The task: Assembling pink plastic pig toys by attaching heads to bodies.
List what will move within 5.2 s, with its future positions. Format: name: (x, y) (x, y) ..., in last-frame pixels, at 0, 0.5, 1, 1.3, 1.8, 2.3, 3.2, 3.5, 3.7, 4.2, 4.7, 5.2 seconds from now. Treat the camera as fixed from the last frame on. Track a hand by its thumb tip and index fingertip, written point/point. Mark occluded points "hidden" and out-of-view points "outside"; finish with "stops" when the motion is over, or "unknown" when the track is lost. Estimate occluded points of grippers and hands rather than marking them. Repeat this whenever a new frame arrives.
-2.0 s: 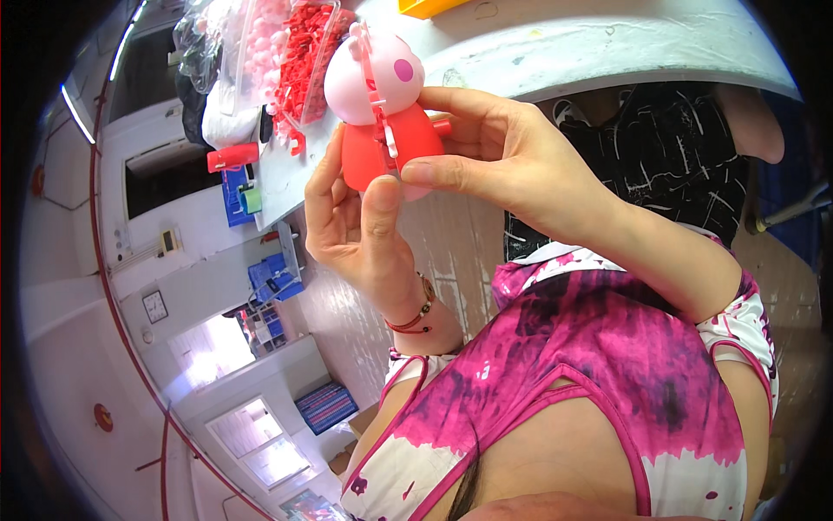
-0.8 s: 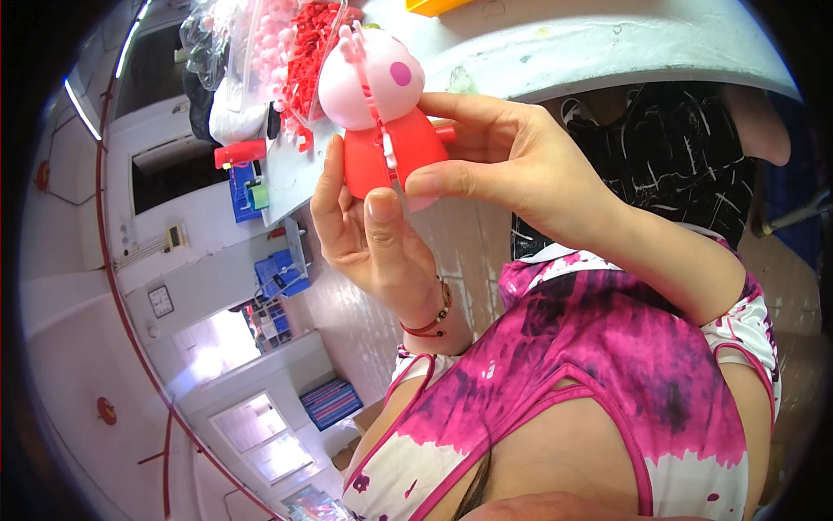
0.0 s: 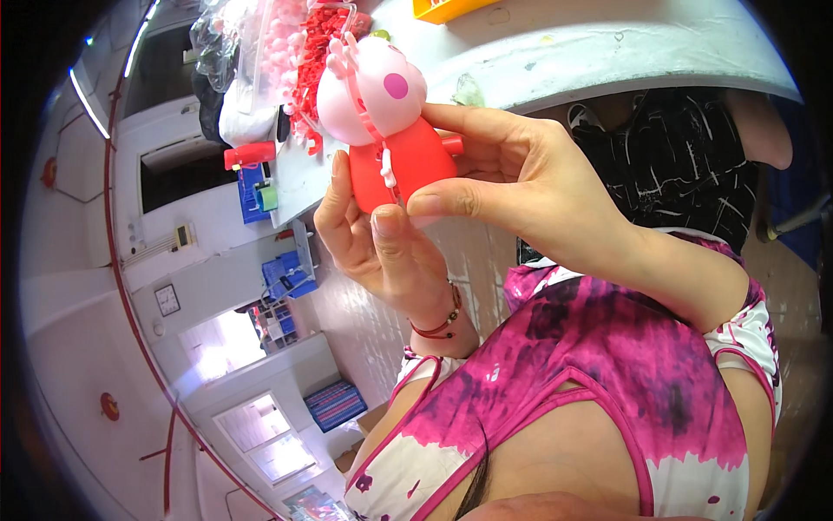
pig toy front shell with face: (407, 128) (426, 120) (494, 119) (537, 218) (571, 281) (573, 293) (577, 229) (584, 222) (584, 243) (576, 268) (586, 283) (592, 285)
pig toy back shell: (355, 137) (377, 131) (451, 133) (521, 201) (567, 263) (569, 278) hidden hidden hidden (580, 249) (584, 266) (592, 268)
left hand: (363, 220)/(340, 163) (387, 215)/(357, 159) (496, 181)/(413, 143) (530, 243)/(499, 191) (568, 296)/(563, 244) (575, 310)/(569, 266) (565, 264)/(559, 233) (553, 238)/(544, 189) (563, 241)/(572, 212) (555, 269)/(557, 241) (580, 296)/(580, 260) (584, 298)/(587, 259)
right hand: (427, 198)/(405, 126) (445, 195)/(415, 109) (469, 183)/(463, 117) (540, 234)/(529, 139) (592, 289)/(580, 245) (593, 295)/(586, 267) (573, 263)/(569, 216) (582, 248)/(583, 215) (583, 269)/(581, 232) (590, 292)/(588, 245) (598, 299)/(590, 251) (603, 302)/(595, 256)

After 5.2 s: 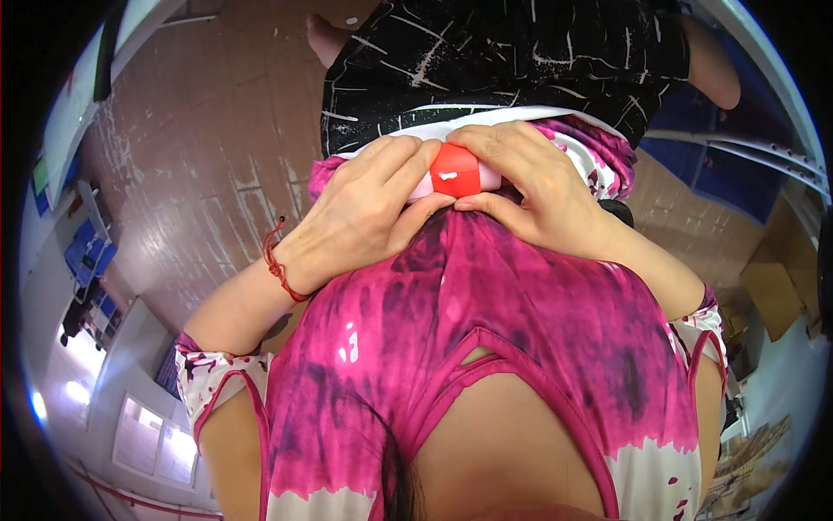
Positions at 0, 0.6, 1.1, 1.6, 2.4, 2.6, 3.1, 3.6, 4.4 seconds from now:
pig toy front shell with face: (453, 181) (449, 106) (439, 94) (415, 62) (425, 73) (427, 53) (459, 10) (446, 20) (436, 30)
left hand: (438, 198)/(445, 143) (466, 124)/(447, 86) (402, 85)/(416, 72) (372, 0)/(404, 11) outside/(440, 30) outside/(407, 2) unknown
right hand: (471, 204)/(460, 138) (467, 43)/(458, 61) (474, 10)/(453, 51) (464, 20)/(426, 57) (419, 99)/(422, 91) (430, 70)/(419, 73) outside/(435, 29) (480, 21)/(426, 39) (442, 46)/(429, 38)

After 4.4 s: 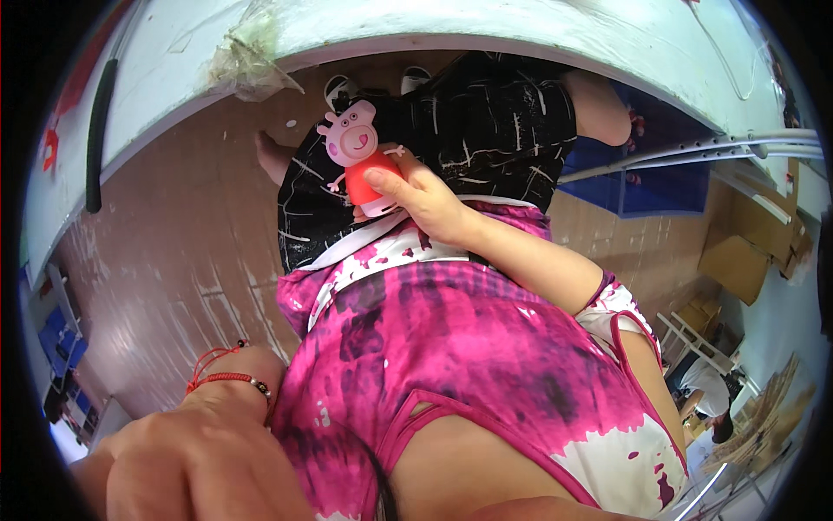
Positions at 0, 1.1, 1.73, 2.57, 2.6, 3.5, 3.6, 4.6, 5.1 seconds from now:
pig toy front shell with face: (362, 156) (395, 144) (382, 141) (383, 144) (390, 147) (408, 188) (400, 181) (391, 173) (383, 160)
pig toy back shell: hidden hidden hidden (367, 133) (378, 132) (384, 179) (378, 175) (232, 175) (158, 40)
right hand: (368, 173)/(358, 161) (386, 138)/(380, 103) (390, 150)/(381, 101) (387, 170)/(384, 120) (394, 165)/(391, 116) (395, 209)/(408, 144) (388, 200)/(398, 136) (414, 203)/(391, 147) (408, 199)/(384, 144)

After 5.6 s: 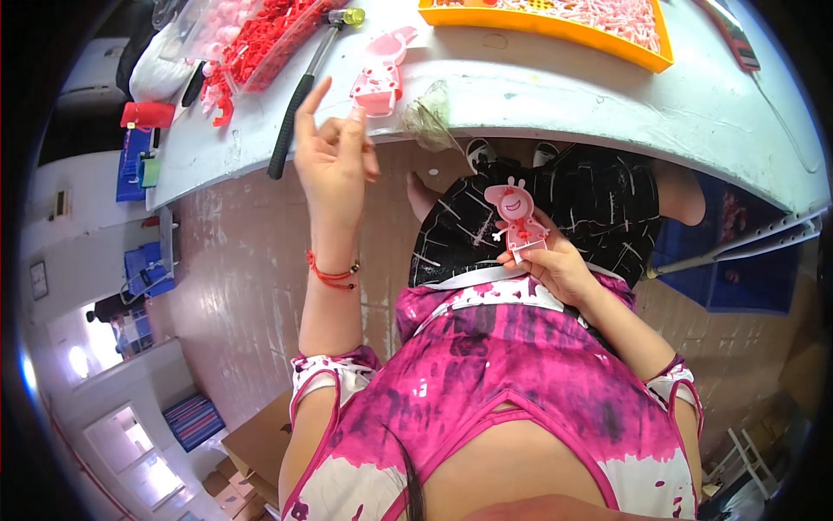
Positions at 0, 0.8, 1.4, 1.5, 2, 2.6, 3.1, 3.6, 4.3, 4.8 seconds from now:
pig toy front shell with face: (517, 218) (517, 217) (517, 216) (517, 217) (517, 217) (517, 218) (517, 220) (518, 219) (519, 218) (573, 175)
pig toy back shell: (384, 73) (384, 66) (404, 65) (408, 63) (435, 69) (390, 51) (341, 43) (377, 62) (402, 63) (396, 54)
left hand: (364, 116)/(343, 83) (364, 85)/(362, 78) (360, 96)/(374, 68) (366, 92)/(379, 65) (429, 88)/(405, 66) (371, 59)/(362, 54) (358, 71)/(334, 33) (373, 79)/(351, 55) (415, 81)/(390, 41) (377, 90)/(388, 46)

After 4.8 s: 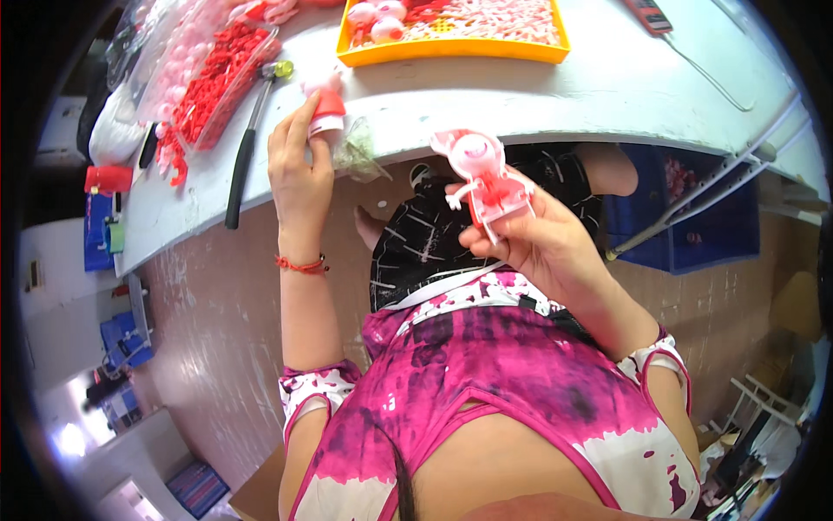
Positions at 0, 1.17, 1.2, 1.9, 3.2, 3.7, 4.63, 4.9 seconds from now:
pig toy front shell with face: (487, 178) (475, 43) stops
pig toy back shell: (325, 100) (325, 102) (325, 102) (308, 98) (306, 102) (305, 88) (302, 79) (305, 80)
left hand: (313, 136)/(318, 95) (314, 139)/(307, 106) (312, 139)/(303, 108) (296, 137)/(294, 136) (306, 130)/(304, 135) (304, 125)/(298, 128) (310, 118)/(302, 120) (311, 117)/(303, 125)
right hand: (506, 224)/(476, 169) (485, 70)/(467, 65) (486, 79)/(467, 74) (315, 119)/(308, 100) (325, 125)/(316, 99) (312, 99)/(320, 79) (302, 95)/(304, 83) (305, 91)/(300, 88)

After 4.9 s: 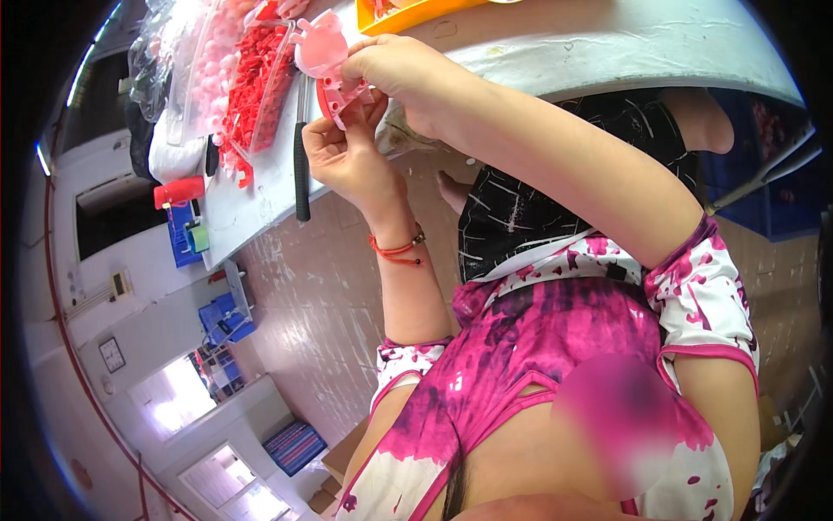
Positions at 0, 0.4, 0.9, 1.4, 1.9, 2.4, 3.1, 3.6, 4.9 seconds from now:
pig toy back shell: (331, 68) (338, 68) (380, 60) (371, 59) (372, 58) (377, 57) (359, 72) (361, 73) hidden
left hand: (350, 102)/(345, 111) (332, 118)/(335, 100) (311, 143)/(292, 135) (425, 118)/(405, 125) (435, 128)/(413, 130) (417, 152)/(408, 142) (269, 135)/(287, 143) (311, 115)/(315, 116) (407, 28)/outside
right hand: (334, 79)/(329, 77) (340, 60)/(335, 74) (378, 46)/(358, 46) (383, 46)/(360, 42) (366, 36)/(353, 48) (379, 41)/(361, 45) (343, 70)/(342, 70) (342, 67)/(344, 65) (537, 69)/(515, 41)

